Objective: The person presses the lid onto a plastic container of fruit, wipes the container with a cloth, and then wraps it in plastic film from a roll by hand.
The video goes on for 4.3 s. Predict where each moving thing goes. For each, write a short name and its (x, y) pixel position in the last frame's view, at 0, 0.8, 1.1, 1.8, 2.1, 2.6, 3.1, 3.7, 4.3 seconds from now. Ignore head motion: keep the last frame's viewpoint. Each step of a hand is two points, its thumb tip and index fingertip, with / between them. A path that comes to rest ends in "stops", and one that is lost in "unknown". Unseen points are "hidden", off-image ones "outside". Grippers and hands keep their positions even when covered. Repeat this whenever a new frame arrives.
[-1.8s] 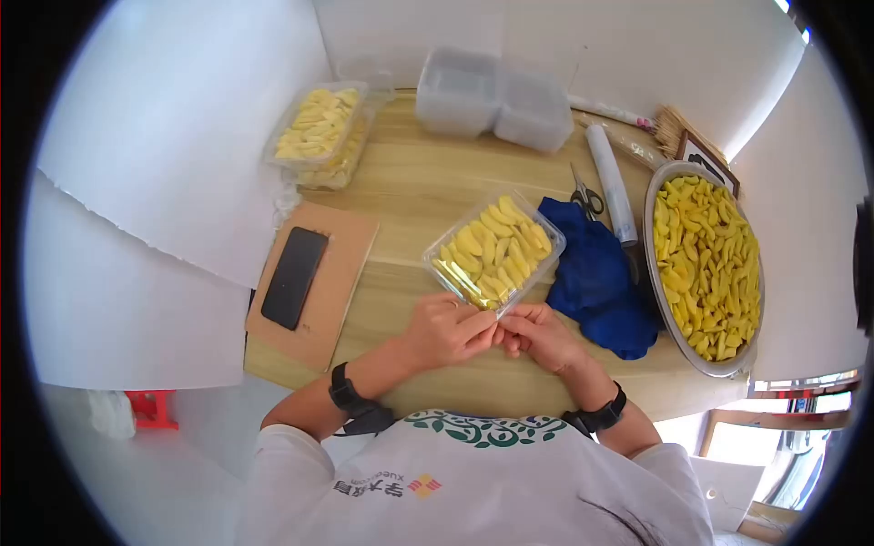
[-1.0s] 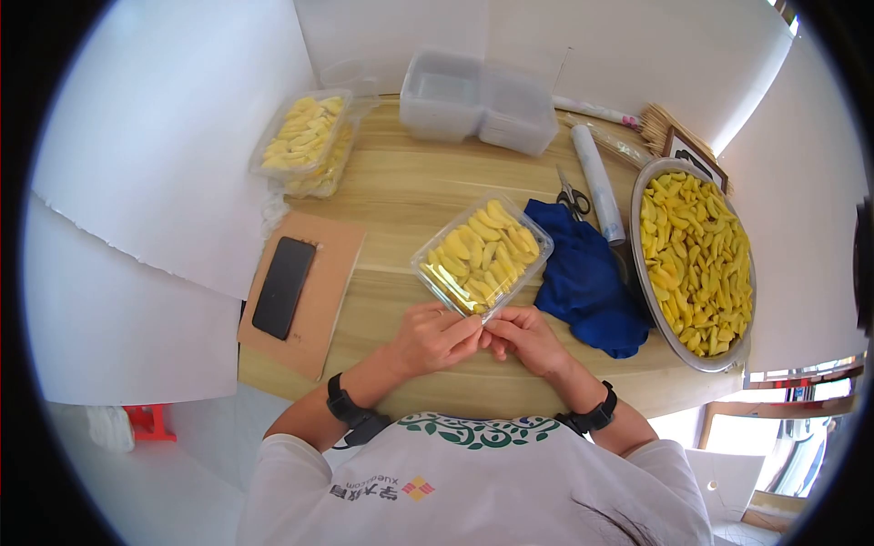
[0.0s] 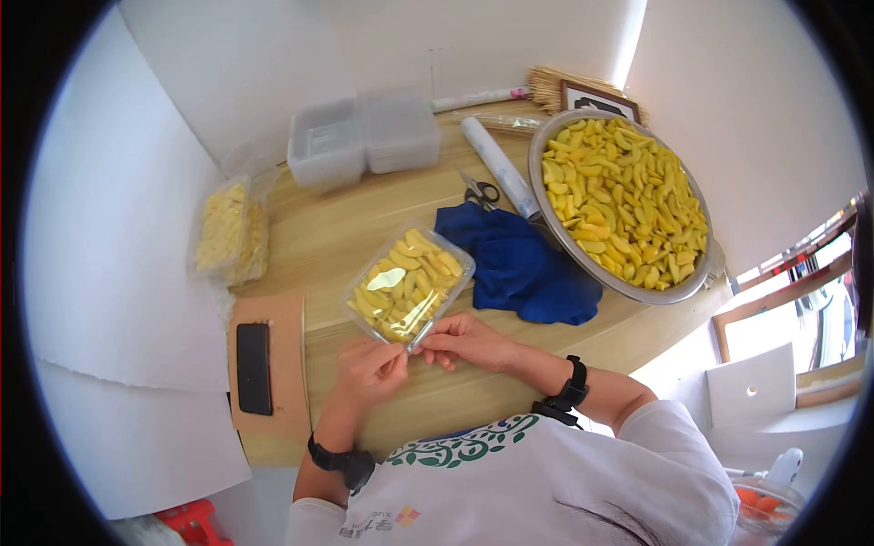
left hand: (407, 354)/(406, 355) (400, 359)/(398, 359) (400, 357)/(398, 358) (401, 357)/(398, 357) (397, 357)/(395, 358) (396, 355)/(392, 358) (391, 351)/(385, 359) (394, 352)/(385, 362) (350, 323)/(362, 340)
right hand: (430, 342)/(423, 353) (431, 338)/(423, 349) (432, 337)/(424, 348) (433, 334)/(425, 347) (434, 334)/(426, 347) (434, 329)/(426, 342) (438, 328)/(430, 338) (439, 322)/(430, 335) (476, 271)/(473, 293)

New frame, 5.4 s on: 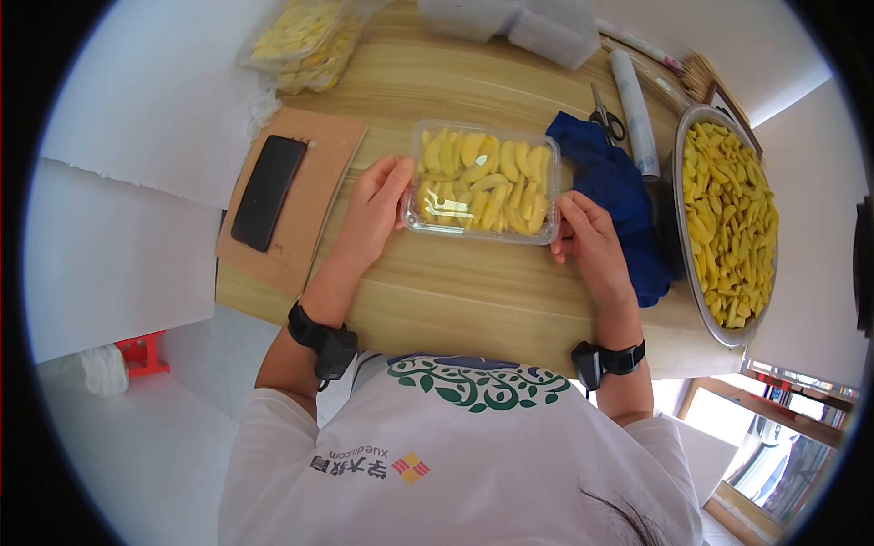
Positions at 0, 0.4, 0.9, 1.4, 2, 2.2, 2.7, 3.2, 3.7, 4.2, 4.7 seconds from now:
clear lidded container of yellow fruit slices: (482, 182) (485, 186) (484, 181) (485, 185) (485, 194) (486, 197) (487, 202) (468, 162) (495, 150) (492, 155) (492, 163)
left hand: (416, 162)/(413, 190) (420, 166)/(413, 189) (420, 125)/(424, 149) (426, 126)/(423, 148) (428, 126)/(426, 148) (432, 128)/(429, 149) (430, 136)/(423, 151) (398, 120)/(397, 140) (438, 168)/(430, 198) (445, 134)/(445, 159) (448, 147)/(444, 170)
right hand: (568, 200)/(559, 220) (565, 200)/(556, 220) (577, 151)/(565, 177) (566, 144)/(560, 168) (564, 140)/(562, 169) (563, 143)/(562, 169) (566, 144)/(559, 163) (577, 143)/(561, 135) (564, 154)/(550, 162) (560, 149)/(549, 168) (554, 153)/(548, 178)

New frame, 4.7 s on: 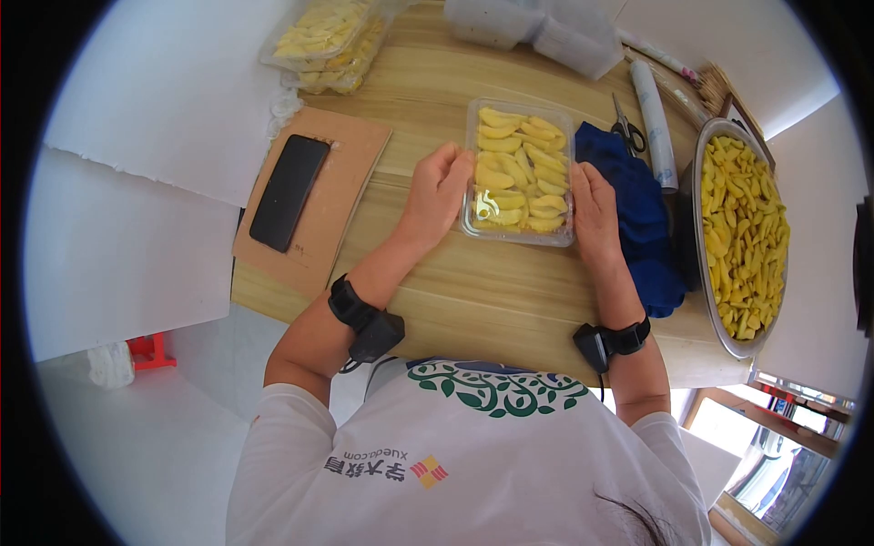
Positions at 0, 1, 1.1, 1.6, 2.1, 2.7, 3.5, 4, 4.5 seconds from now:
left hand: (477, 154)/(473, 177) (471, 145)/(471, 168) (472, 138)/(471, 162) (475, 146)/(478, 168) (476, 146)/(478, 166) (478, 128)/(475, 153) (480, 124)/(474, 148) stops
right hand: (580, 164)/(573, 189) (581, 169)/(575, 192) (583, 171)/(576, 193) (580, 152)/(574, 177) (583, 153)/(574, 178) (580, 148)/(572, 167) (582, 145)/(574, 164) (583, 137)/(576, 158) (591, 134)/(581, 154)

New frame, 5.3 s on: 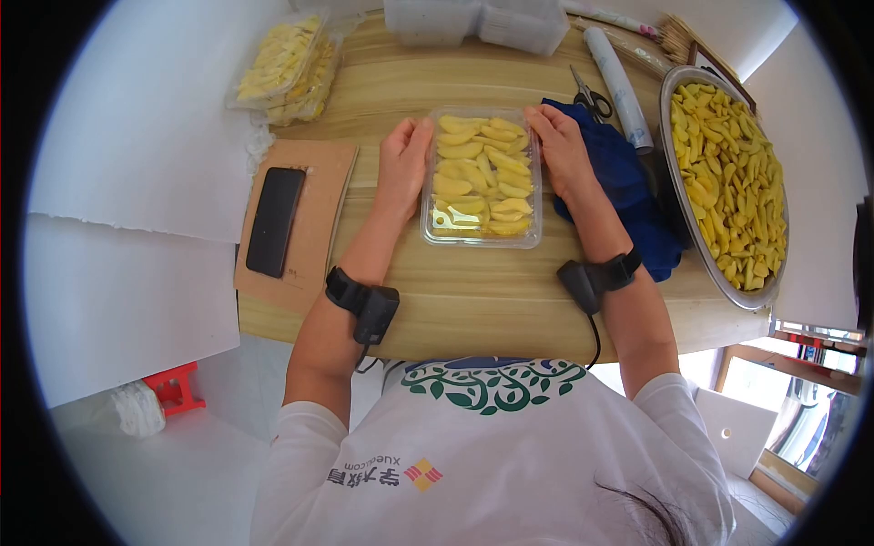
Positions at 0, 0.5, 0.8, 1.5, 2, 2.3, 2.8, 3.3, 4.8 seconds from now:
clear lidded container of yellow fruit slices: (482, 176) (481, 177) (481, 177) (480, 181) (469, 178) (468, 178) (467, 179) (464, 183) (473, 171)
left hand: (434, 120)/(435, 143) (433, 126)/(438, 143) (433, 126)/(437, 144) (412, 217)/(414, 238) (388, 159)/(391, 178) (385, 159)/(391, 176) (391, 146)/(395, 165) (381, 184)/(401, 210) (411, 210)/(414, 226)
right hand: (532, 108)/(529, 125) (537, 108)/(537, 131) (536, 109)/(536, 130) (552, 122)/(545, 142) (563, 167)/(562, 186) (559, 174)/(559, 192) (556, 189)/(558, 208) (550, 173)/(549, 203) (551, 207)/(555, 219)

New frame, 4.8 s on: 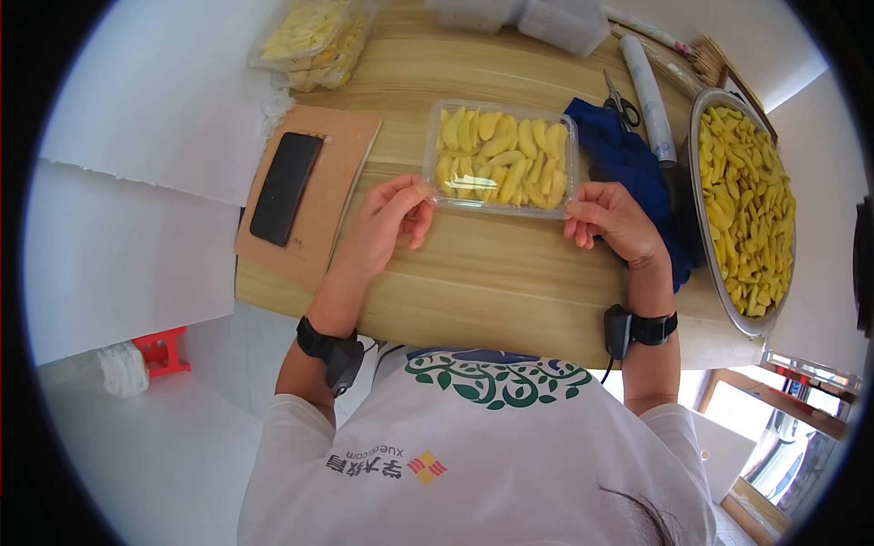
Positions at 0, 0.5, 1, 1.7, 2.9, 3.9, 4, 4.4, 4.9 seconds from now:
left hand: (433, 190)/(434, 207) (435, 191)/(434, 202) (423, 160)/(427, 183) (433, 150)/(432, 173) (432, 110)/(433, 132) (437, 105)/(444, 116) (433, 107)/(438, 121) (439, 107)/(442, 124) (441, 110)/(437, 129)
right hand: (575, 205)/(577, 218) (573, 207)/(577, 220) (578, 187)/(574, 205) (581, 156)/(575, 175) (591, 126)/(578, 149) (583, 134)/(573, 150) (582, 136)/(574, 150) stops

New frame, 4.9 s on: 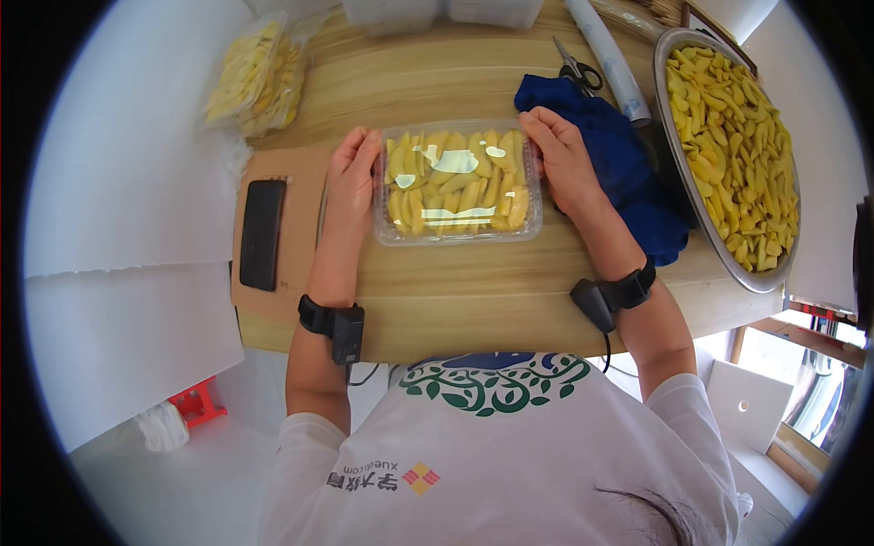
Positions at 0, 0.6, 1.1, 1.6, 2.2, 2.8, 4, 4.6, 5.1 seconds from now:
dark blue cloth: (616, 165) (616, 165) (603, 165) (599, 169) (599, 171) (596, 183) stops
right hand: (529, 115)/(534, 140) (583, 121)/(577, 90) (576, 122)/(591, 130) (577, 124)/(579, 118) (572, 119)/(585, 118) (606, 165)/(602, 118) unknown

